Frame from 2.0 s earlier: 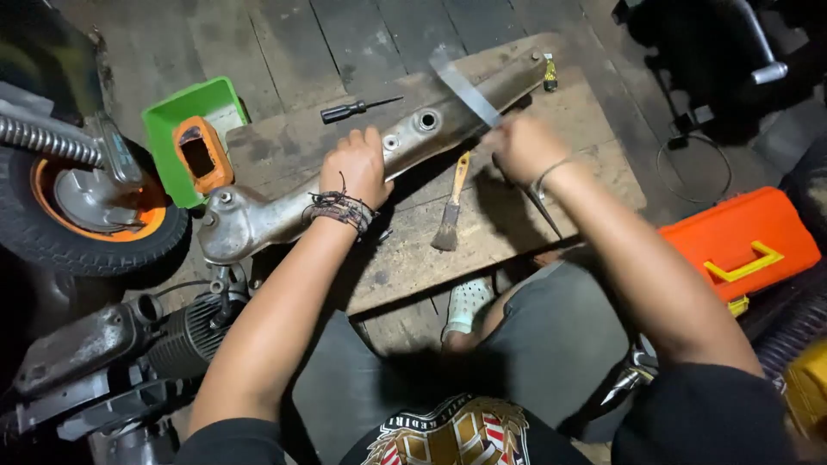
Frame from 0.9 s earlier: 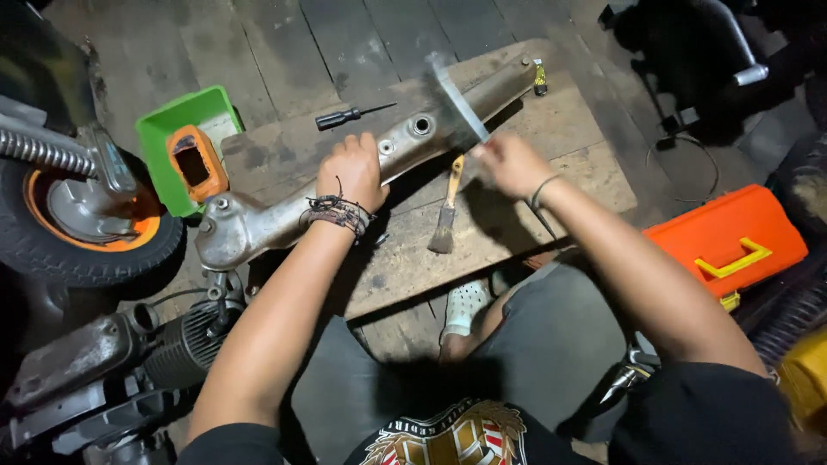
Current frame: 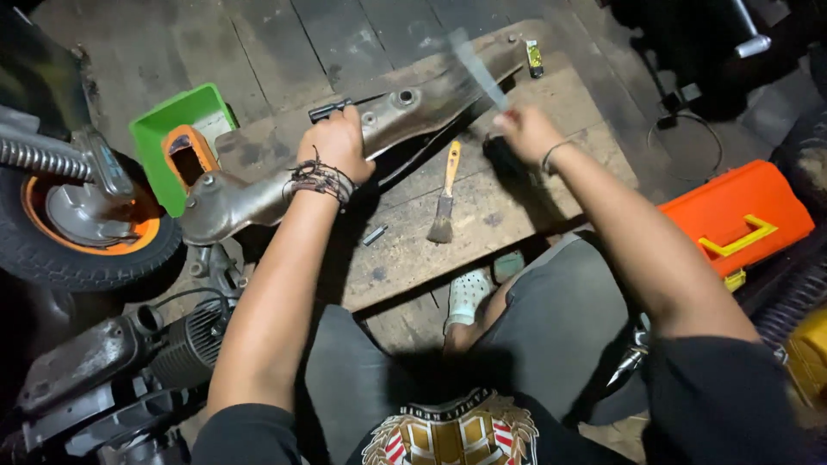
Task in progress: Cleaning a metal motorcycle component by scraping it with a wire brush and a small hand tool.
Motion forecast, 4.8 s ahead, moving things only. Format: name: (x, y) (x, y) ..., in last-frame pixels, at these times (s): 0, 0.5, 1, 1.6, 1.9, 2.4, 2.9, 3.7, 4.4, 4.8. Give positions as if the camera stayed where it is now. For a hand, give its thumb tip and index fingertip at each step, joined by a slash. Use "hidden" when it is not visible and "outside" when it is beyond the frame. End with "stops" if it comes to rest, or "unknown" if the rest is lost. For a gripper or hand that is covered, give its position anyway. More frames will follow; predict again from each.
long silver metal motorcycle fork: (368, 133) (365, 125) (363, 124) (365, 122) (368, 122) (368, 128) (381, 144) stops
wire brush with red handle: (494, 90) (503, 67) (454, 91) (461, 88) (494, 74) (486, 83) (555, 68) (555, 138) (526, 134) (526, 134)
paintbrush with yellow handle: (447, 192) (447, 192) (447, 192) (447, 192) (447, 192) (447, 192) (447, 192) (447, 192) (449, 192) (479, 177)
left hand: (369, 166)/(350, 127) (366, 152)/(345, 123) (366, 154)/(345, 122) (369, 152)/(346, 123) (370, 152)/(346, 121) (373, 159)/(348, 121) (378, 178)/(360, 138) (411, 170)/(377, 121) (411, 166)/(380, 127) (414, 164)/(381, 124)
right hand: (494, 119)/(500, 123) (502, 96)/(508, 102) (461, 127)/(467, 130) (462, 133)/(467, 137) (481, 111)/(485, 117) (488, 116)/(494, 123) (553, 83)/(566, 97) (557, 146)/(570, 143) (437, 197)/(464, 191) (478, 175)/(483, 190)

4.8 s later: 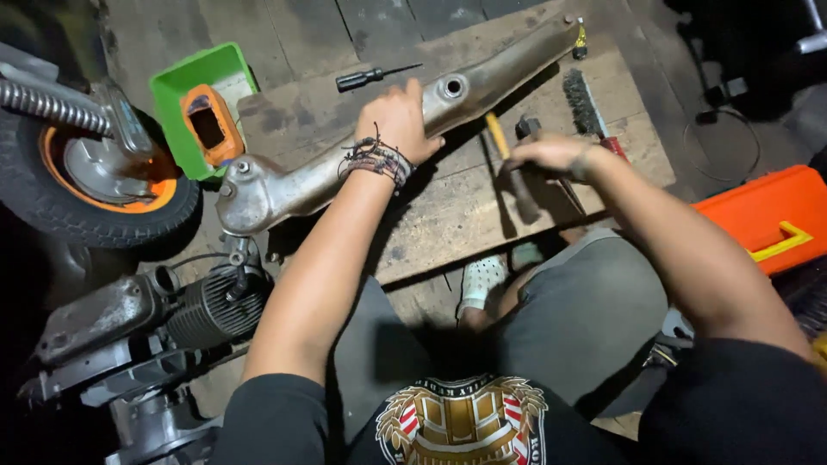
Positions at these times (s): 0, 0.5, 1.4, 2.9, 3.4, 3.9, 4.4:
paintbrush with yellow handle: (508, 160) (521, 119) (535, 97) (579, 80) (529, 97) (582, 56) (591, 33)
left hand: (443, 141)/(412, 97) (443, 141)/(410, 95) (445, 141)/(410, 100) (440, 141)/(408, 96) (430, 127)/(398, 85) (431, 128)/(401, 87) (439, 143)/(408, 97)
right hand: (507, 159)/(510, 174) (544, 114)/(529, 105) (519, 117)/(525, 120) (544, 74)/(534, 68) (506, 95)/(494, 89) (561, 57)/(546, 47) (574, 50)/(576, 31)

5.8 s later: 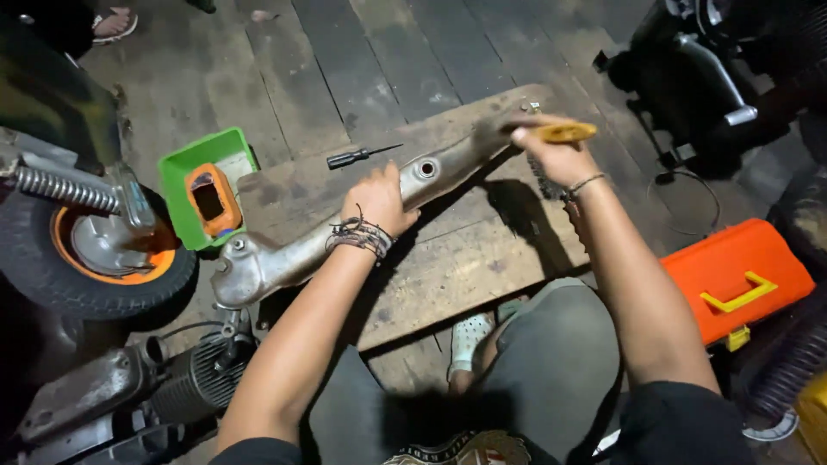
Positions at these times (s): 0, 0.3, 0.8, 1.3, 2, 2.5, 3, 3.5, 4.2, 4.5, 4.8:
long silver metal motorcycle fork: (393, 194) (396, 203) (401, 212) (404, 215) (400, 211) (398, 206) (398, 200) (395, 191) (390, 196) (384, 196) (388, 187)
paintbrush with yellow handle: (532, 132) (559, 113) (571, 112) (585, 118) (570, 122) (558, 123) (500, 138) (477, 146) (478, 129) (413, 190) (490, 142)
left hand: (418, 215)/(390, 171) (421, 222)/(395, 166) (424, 229)/(402, 174) (425, 235)/(405, 178) (422, 231)/(399, 173) (423, 225)/(397, 169) (421, 218)/(396, 162) (426, 214)/(389, 151) (393, 238)/(352, 196) (381, 227)/(346, 185) (379, 223)/(346, 179)
right hand: (516, 136)/(517, 122) (546, 113)/(548, 97) (555, 112)/(548, 102) (569, 113)/(574, 99) (556, 128)/(548, 118) (536, 124)/(537, 122) (474, 138)/(467, 139) (455, 146)/(450, 143) (466, 130)/(471, 132) (390, 196)/(391, 183) (468, 138)/(468, 135)

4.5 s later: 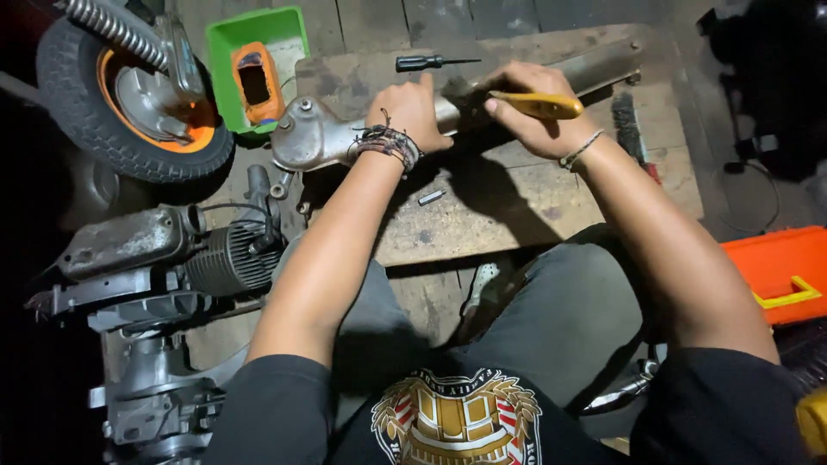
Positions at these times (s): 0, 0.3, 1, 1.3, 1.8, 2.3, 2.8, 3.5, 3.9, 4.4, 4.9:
long silver metal motorcycle fork: (463, 108) (470, 99) (454, 69) (453, 69) (454, 67) (453, 66) (455, 66) (454, 67) (448, 57) (450, 55) (456, 73)
paintbrush with yellow handle: (510, 101) (605, 67) (570, 87) (580, 79) (574, 100) (632, 72) (653, 64) (638, 83) (653, 93) (652, 84) (625, 47)
left hand: (451, 142)/(425, 87) (451, 137)/(426, 81) (442, 97)/(421, 40) (442, 95)/(419, 41) (443, 95)/(422, 36) (441, 95)/(419, 43) (439, 95)/(419, 43) (441, 95)/(420, 40) (429, 74)/(412, 23) (431, 66)/(414, 7) (444, 102)/(423, 56)
right hand: (486, 102)/(485, 89) (581, 57)/(581, 54) (551, 85)/(547, 75) (562, 72)/(559, 66) (555, 96)/(550, 86) (620, 67)/(622, 58) (647, 59)/(647, 51) (624, 68)/(620, 89) (635, 86)/(630, 83) (636, 68)/(628, 69) (609, 34)/(610, 18)

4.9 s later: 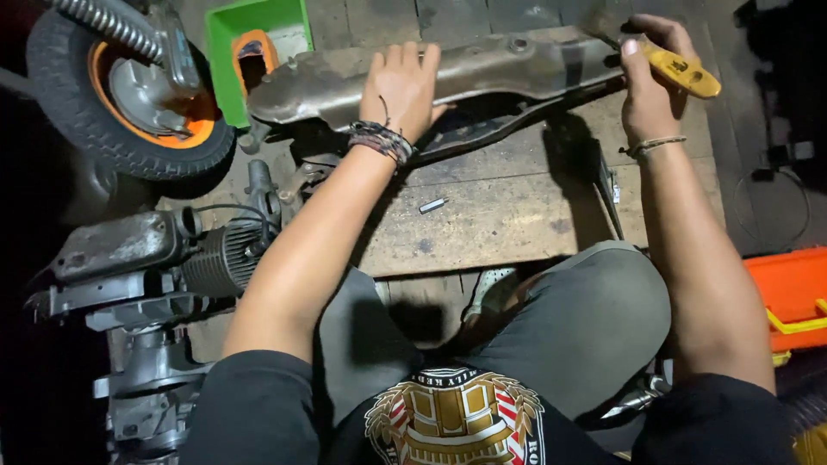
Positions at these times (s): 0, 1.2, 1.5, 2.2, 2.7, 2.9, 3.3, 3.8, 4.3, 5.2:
long silver metal motorcycle fork: (461, 75) (474, 125) (464, 116) (471, 116) (468, 115) (469, 113) (464, 94) (460, 58) (446, 51) (457, 83)
paintbrush with yellow handle: (649, 56) (488, 2) (445, 36) outside (715, 139) (710, 136) (703, 132) (668, 97) (562, 92) (489, 129)
black screwdriver: hidden (431, 60) (424, 47) outside (705, 145) (701, 143) (676, 152) (679, 156) stops
left hand: (448, 105)/(425, 57) (443, 124)/(443, 107) (436, 108)/(434, 99) (425, 115)/(437, 101) (423, 133)/(437, 93) (424, 135)/(436, 89) (425, 129)/(432, 76) (421, 81)/(420, 29) (405, 40)/(406, 10) (409, 67)/(419, 32)
right hand: (631, 40)/(634, 21) (474, 20)/(484, 10) (437, 55)/(451, 38) (535, 1)/outside (688, 155)/(721, 155) (690, 156)/(709, 163) (675, 148)/(703, 151) (654, 112)/(666, 114) (549, 107)/(555, 69) (484, 124)/(482, 122)

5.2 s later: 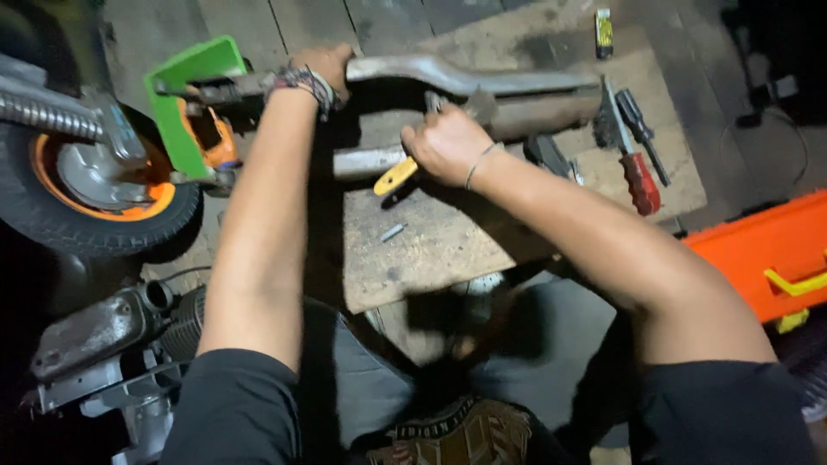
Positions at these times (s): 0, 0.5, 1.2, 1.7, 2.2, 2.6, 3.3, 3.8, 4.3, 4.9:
long silver metal motorcycle fork: (394, 103) (392, 129) (388, 170) (378, 179) (384, 177) (384, 177) (384, 177) (384, 177) (376, 175) (388, 171)
paintbrush with yellow handle: (429, 150) (429, 158) (482, 112) (350, 173) (326, 160) (276, 186) (366, 187) (421, 216) (406, 234) (444, 210)
left hand: (343, 97)/(345, 59) (348, 117)/(351, 79) (279, 202)/(266, 173) (242, 205)/(236, 179) (113, 202)/(113, 209) (118, 205)/(116, 209) (185, 176)/(171, 185) (201, 178)/(183, 167) (306, 212)/(296, 179) (306, 195)/(300, 178)
right hand: (423, 145)/(420, 144) (414, 188)/(420, 153) (474, 144)/(491, 125) (307, 190)/(317, 178) (334, 186)/(346, 163) (246, 207)/(250, 189) (345, 201)/(336, 189) (427, 222)/(423, 217) (407, 231)/(393, 228) (443, 209)/(445, 209)

